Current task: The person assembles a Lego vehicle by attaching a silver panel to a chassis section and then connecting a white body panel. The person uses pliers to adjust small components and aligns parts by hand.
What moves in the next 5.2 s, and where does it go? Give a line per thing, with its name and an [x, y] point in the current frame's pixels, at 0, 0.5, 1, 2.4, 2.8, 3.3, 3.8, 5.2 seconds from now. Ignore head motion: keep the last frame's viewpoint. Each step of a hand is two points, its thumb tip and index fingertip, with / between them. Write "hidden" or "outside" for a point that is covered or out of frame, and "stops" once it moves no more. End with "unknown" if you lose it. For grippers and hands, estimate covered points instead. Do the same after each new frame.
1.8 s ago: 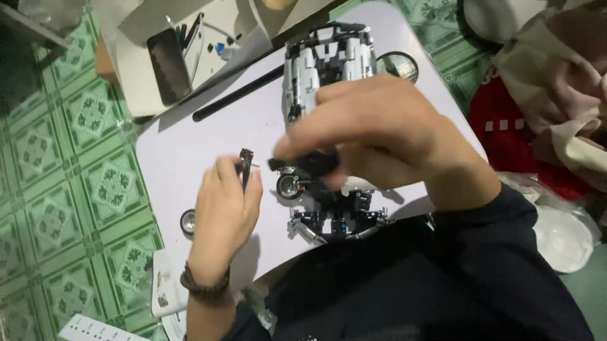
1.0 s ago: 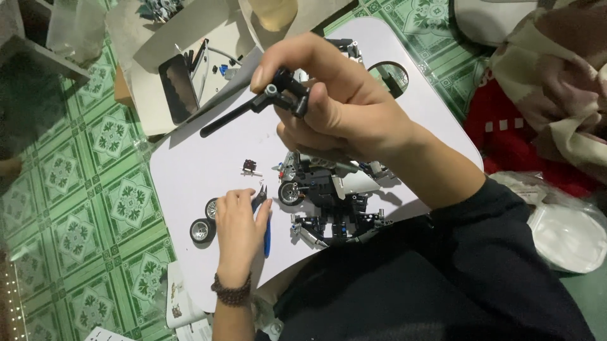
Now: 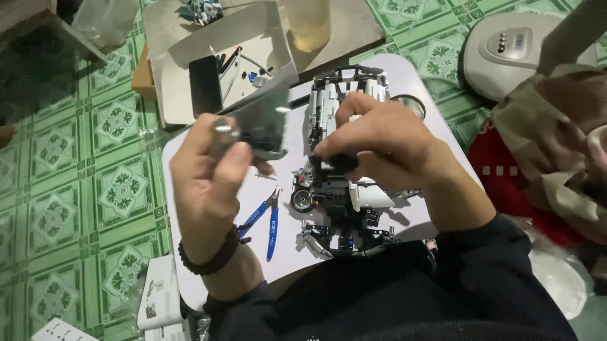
silver Lego panel assembly: [254, 131] [278, 135] [277, 142] [269, 161] [270, 167] [272, 168] [270, 167] [257, 156]
black Lego connector assembly with blue pin: [339, 162] [331, 164] [335, 163] [319, 175] [318, 180] [323, 181] [320, 184] [359, 140]
left hand: [243, 155]/[248, 139] [263, 159]/[262, 136] [280, 169]/[284, 145] [291, 181]/[290, 163] [294, 188]/[291, 169] [300, 191]/[293, 179] [292, 188]/[293, 182] [269, 177]/[275, 182]
right hand: [339, 169]/[329, 154] [333, 163]/[320, 153] [331, 167]/[326, 155] [319, 180]/[303, 160] [314, 184]/[305, 165] [323, 194]/[309, 166] [311, 204]/[305, 161] [374, 149]/[341, 119]

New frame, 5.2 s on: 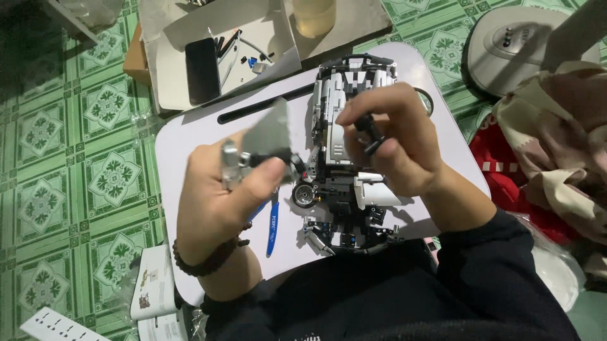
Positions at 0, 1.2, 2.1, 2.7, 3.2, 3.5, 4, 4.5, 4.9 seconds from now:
silver Lego panel assembly: [262, 149] [275, 184] [272, 181] [273, 174] [277, 203] [279, 207] [277, 213] [269, 210] [267, 212]
black Lego connector assembly with blue pin: [370, 134] [313, 171] [306, 177] [306, 175] [313, 210] [313, 218] [310, 225] [303, 229] [299, 234]
small gray Lego pin: hidden hidden hidden hidden hidden hidden [224, 191] [240, 199] [255, 206]
left hand: [276, 171]/[281, 176] [253, 149]/[253, 147] [275, 186]/[272, 172] [264, 184]/[263, 170] [260, 171]/[263, 163] [251, 172]/[258, 162] [245, 167]/[243, 161] [260, 240]/[255, 246] [288, 245]/[287, 236]
right hand: [386, 143]/[350, 111] [326, 179]/[299, 166] [316, 184]/[293, 174] [321, 182]/[292, 171] [330, 233]/[307, 205] [332, 244]/[302, 209] [320, 253]/[296, 210] [312, 248]/[291, 209] [305, 265]/[288, 212]

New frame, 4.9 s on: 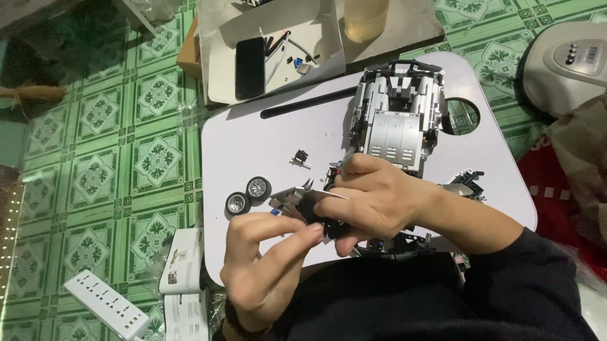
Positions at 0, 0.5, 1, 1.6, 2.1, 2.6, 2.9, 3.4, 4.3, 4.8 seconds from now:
silver Lego panel assembly: [302, 204] [307, 194] [304, 197] [306, 215] [298, 220] [296, 221] [294, 222] [294, 223] [296, 227] [306, 221]
black Lego connector assembly with blue pin: [331, 228] [328, 222] [331, 225] [328, 237] [331, 239] [328, 241] [329, 240] [333, 237] [333, 241] [335, 227]
small gray Lego pin: [289, 196] [314, 211] hidden hidden hidden hidden hidden hidden hidden hidden
left hand: [319, 237]/[320, 229] [317, 221]/[311, 213] [316, 237]/[317, 225] [310, 243]/[273, 204] [313, 246]/[308, 169] [311, 248]/[315, 180] [311, 247]/[314, 184] [312, 246]/[318, 188] [318, 250]/[321, 193] [315, 246]/[314, 191]
right hand: [334, 259]/[322, 206] [318, 245]/[320, 195] [325, 254]/[323, 201] [319, 259]/[317, 214] [326, 263]/[318, 221] [330, 259]/[318, 226] [330, 255]/[317, 227] [335, 259]/[325, 229] [338, 258]/[324, 229] [326, 219]/[318, 241]

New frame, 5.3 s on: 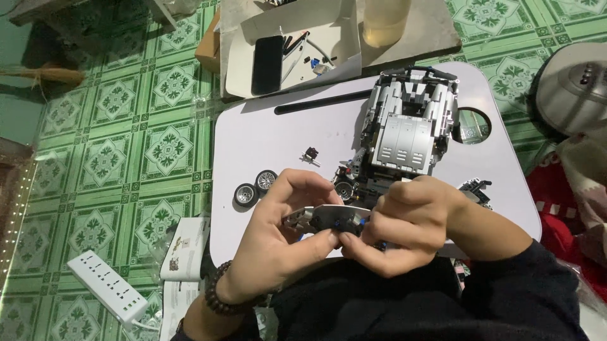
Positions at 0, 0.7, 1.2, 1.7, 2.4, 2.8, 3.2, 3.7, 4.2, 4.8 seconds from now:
silver Lego panel assembly: [318, 218] [316, 229] [318, 230] [319, 233] [316, 234] [317, 234] [304, 214] [305, 218] [300, 226] [304, 230]
black Lego connector assembly with blue pin: [352, 225] [340, 233] [344, 232] [346, 235] [345, 237] [346, 236] [349, 234] [350, 231] [344, 230] [344, 233]
left hand: [330, 239]/[330, 185] [325, 250]/[333, 199] [326, 252]/[333, 205] [329, 254]/[336, 206] [329, 254]/[335, 211] [331, 254]/[337, 211] [318, 226]/[312, 190] [320, 232]/[306, 217] [323, 232]/[298, 220] [329, 240]/[309, 215]
right hand: [351, 223]/[347, 236] [350, 223]/[341, 242] [344, 237]/[348, 248] [346, 243]/[350, 251] [348, 237]/[348, 254] [347, 242]/[349, 252] [348, 253]/[358, 259] [345, 251]/[356, 256] [344, 246]/[349, 253] [348, 244]/[348, 254]

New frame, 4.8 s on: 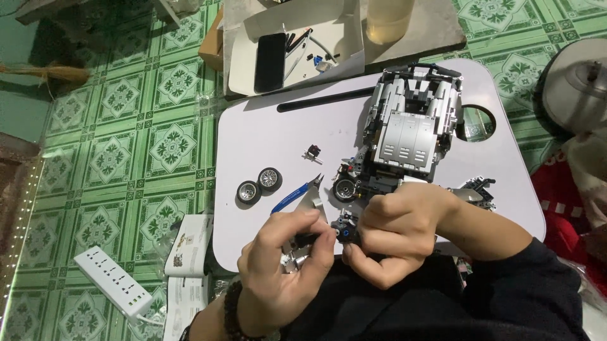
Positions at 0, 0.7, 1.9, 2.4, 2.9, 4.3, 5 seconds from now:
silver Lego panel assembly: [305, 225] [306, 232] [285, 221] [284, 222] [290, 227] [281, 212] [296, 205]
black Lego connector assembly with blue pin: [346, 229] [347, 230] [329, 225] [327, 231] [330, 230] [318, 216] [321, 207]
small gray Lego pin: [335, 232] hidden [308, 222] hidden hidden hidden hidden
left hand: [331, 236]/[310, 210] [336, 240]/[323, 216] [317, 229]/[297, 216] [314, 235]/[300, 228] [298, 256]/[245, 218] [299, 214]/[307, 202] [301, 214]/[306, 194]
right hand: [350, 240]/[350, 250] [344, 244]/[354, 253] [325, 227]/[329, 213] [327, 233]/[329, 221] [330, 242]/[333, 226] [317, 215]/[325, 204] [409, 182]/[403, 168]

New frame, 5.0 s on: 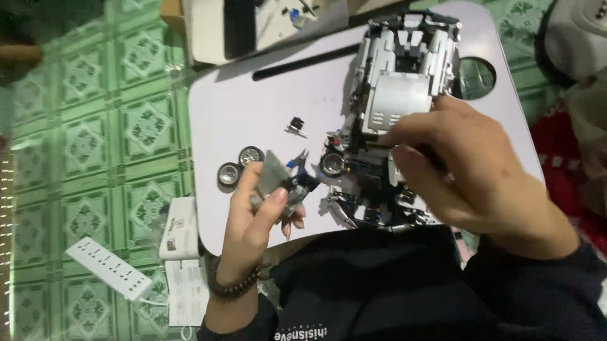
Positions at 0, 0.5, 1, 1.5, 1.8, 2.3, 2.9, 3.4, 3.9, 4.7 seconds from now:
silver Lego panel assembly: [275, 185] [344, 201] [343, 213] [341, 218] [350, 223] [339, 221] [351, 225] [340, 227] [387, 244] [396, 239]
black Lego connector assembly with blue pin: [303, 185] [366, 213] [365, 223] [365, 227] [372, 235] [359, 230] [374, 234] [353, 248] [369, 264] [378, 259]
left hand: [281, 195]/[285, 170] [345, 207]/[345, 198] [347, 223]/[341, 200] [341, 227]/[342, 204] [345, 230]/[350, 212] [336, 229]/[335, 211] [351, 261]/[336, 205] [355, 247]/[348, 212] [376, 241]/[386, 195] [385, 271]/[371, 248]
right hand: [400, 155]/[394, 140] [450, 223]/[440, 209] [422, 243]/[407, 229] [397, 251]/[386, 229] [386, 252]/[384, 220] [418, 257]/[400, 248] [384, 248]/[378, 237] [376, 248]/[359, 238] [405, 244]/[400, 248] [418, 249]/[405, 241]

